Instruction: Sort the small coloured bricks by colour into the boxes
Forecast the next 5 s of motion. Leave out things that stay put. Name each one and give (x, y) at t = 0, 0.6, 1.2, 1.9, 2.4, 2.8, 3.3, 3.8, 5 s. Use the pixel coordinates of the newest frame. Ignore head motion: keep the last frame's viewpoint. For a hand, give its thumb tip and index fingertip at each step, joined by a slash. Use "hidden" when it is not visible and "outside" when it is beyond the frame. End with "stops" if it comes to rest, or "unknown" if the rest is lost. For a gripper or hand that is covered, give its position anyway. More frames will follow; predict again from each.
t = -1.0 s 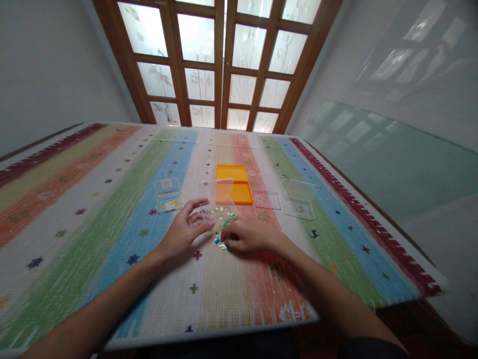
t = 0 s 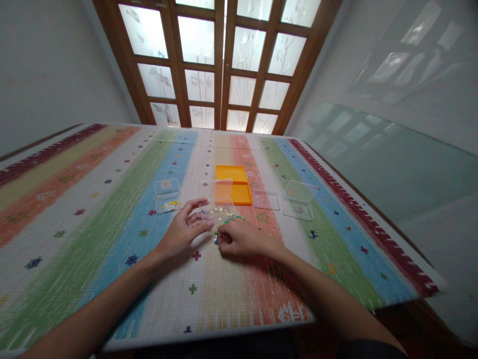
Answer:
small cream brick: (220, 245) (220, 248) (221, 244) (221, 219) hidden hidden hidden hidden hidden
left hand: (213, 222)/(208, 204) (213, 222)/(208, 203) (212, 221)/(207, 203) (218, 229)/(213, 208) (219, 230)/(213, 208) (218, 230)/(213, 209) (218, 230)/(213, 209) (215, 224)/(208, 205) (213, 221)/(206, 203)
right hand: (226, 246)/(222, 248) (224, 252)/(221, 249) (223, 245)/(222, 240) (223, 220)/(221, 219) (215, 220)/(212, 220) (227, 220)/(224, 221) (226, 221)/(224, 222) (222, 232)/(223, 233) (217, 242)/(218, 243)

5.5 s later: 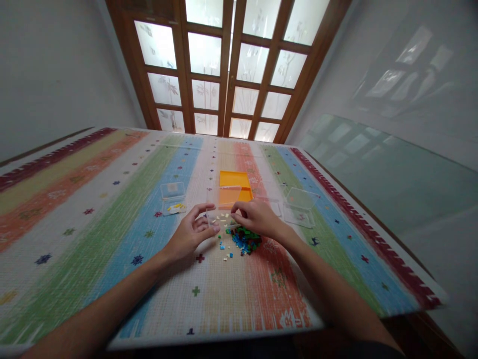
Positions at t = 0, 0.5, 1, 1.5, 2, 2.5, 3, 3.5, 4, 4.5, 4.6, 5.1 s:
small cream brick: (228, 255) (228, 255) (228, 255) (228, 252) (234, 219) (233, 220) hidden hidden hidden hidden hidden hidden
right hand: (235, 216)/(233, 216) (237, 214)/(235, 216) (238, 250)/(230, 253) (233, 249)/(229, 252) (238, 223)/(234, 224) (239, 222)/(234, 224) (230, 260)/(229, 260) (227, 263)/(228, 262) (228, 265)/(226, 266) (230, 264)/(226, 261) stops

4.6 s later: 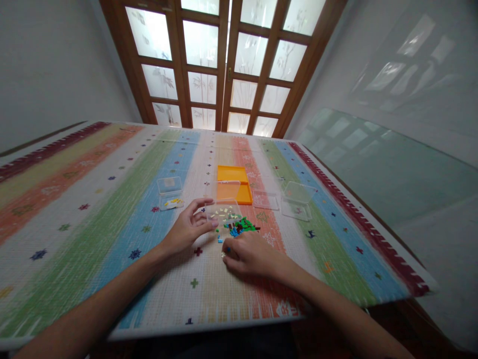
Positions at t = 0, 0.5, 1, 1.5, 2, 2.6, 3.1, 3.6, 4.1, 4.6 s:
small cream brick: (223, 254) (222, 254) (222, 250) (227, 228) (216, 218) hidden hidden hidden hidden hidden
left hand: (218, 223)/(213, 204) (217, 223)/(213, 203) (217, 223)/(213, 204) (219, 224)/(214, 205) (222, 233)/(219, 209) (222, 231)/(219, 204) (219, 224)/(214, 200) stops
right hand: (228, 257)/(227, 255) (228, 256)/(225, 255) (227, 257)/(229, 253) (228, 234)/(229, 227) (217, 221)/(217, 214) (229, 216)/(224, 215) (251, 241)/(245, 241) (249, 244)/(240, 244) (248, 249)/(244, 249) (250, 258)/(249, 260)

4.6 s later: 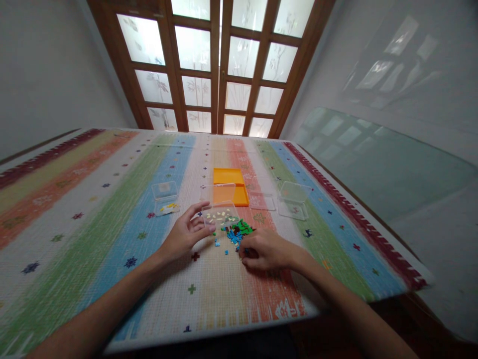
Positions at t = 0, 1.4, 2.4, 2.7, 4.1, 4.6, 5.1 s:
small cream brick: (241, 255) (220, 219) hidden hidden hidden hidden hidden
right hand: (248, 261)/(247, 263) (222, 219)/(221, 220) (241, 247)/(236, 248) (242, 246)/(235, 249) (233, 245)/(231, 245) (232, 245)/(231, 245) (242, 246)/(239, 247)

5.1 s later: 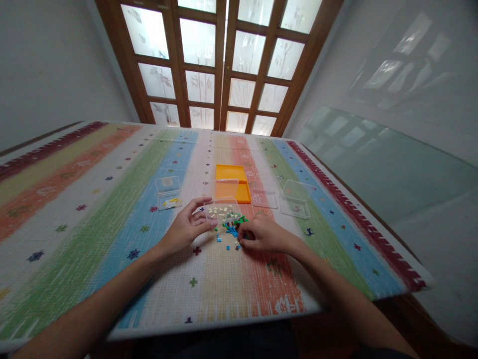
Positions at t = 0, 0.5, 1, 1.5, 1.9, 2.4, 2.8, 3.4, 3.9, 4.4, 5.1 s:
right hand: (243, 242)/(240, 243) (242, 244)/(237, 244) (241, 244)/(236, 245) (240, 245)/(236, 247) (234, 218)/(229, 218) (226, 215)/(221, 216) (227, 215)/(222, 217) (236, 211)/(230, 213) (256, 241)/(253, 244) (252, 239)/(241, 229) (261, 237)/(250, 235)

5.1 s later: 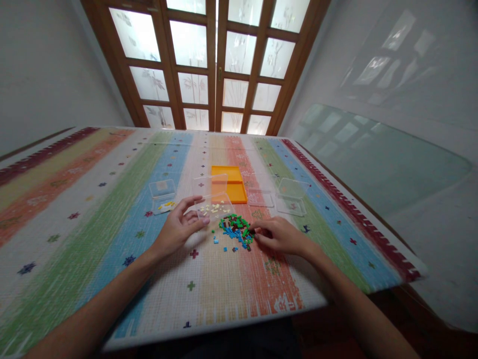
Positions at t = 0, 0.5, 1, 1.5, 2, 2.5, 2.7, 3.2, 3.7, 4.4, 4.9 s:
clear plastic box with hinged lid: (211, 198) (212, 199) (210, 197) (210, 198) (203, 193) (195, 189) stops
left hand: (208, 219)/(203, 201) (209, 219)/(203, 201) (207, 218)/(202, 200) (207, 218)/(201, 200) (201, 212)/(194, 195) (196, 207)/(188, 192) (195, 206)/(188, 192) (191, 203)/(190, 197) (187, 202)/(186, 209) stops
right hand: (259, 236)/(248, 235) (255, 236)/(243, 235) (250, 227)/(238, 227) (247, 226)/(236, 224) (247, 225)/(234, 224) (248, 226)/(239, 229) (249, 224)/(241, 227) (251, 220)/(245, 223) (253, 218)/(248, 222) (251, 219)/(248, 224) (254, 216)/(251, 220)

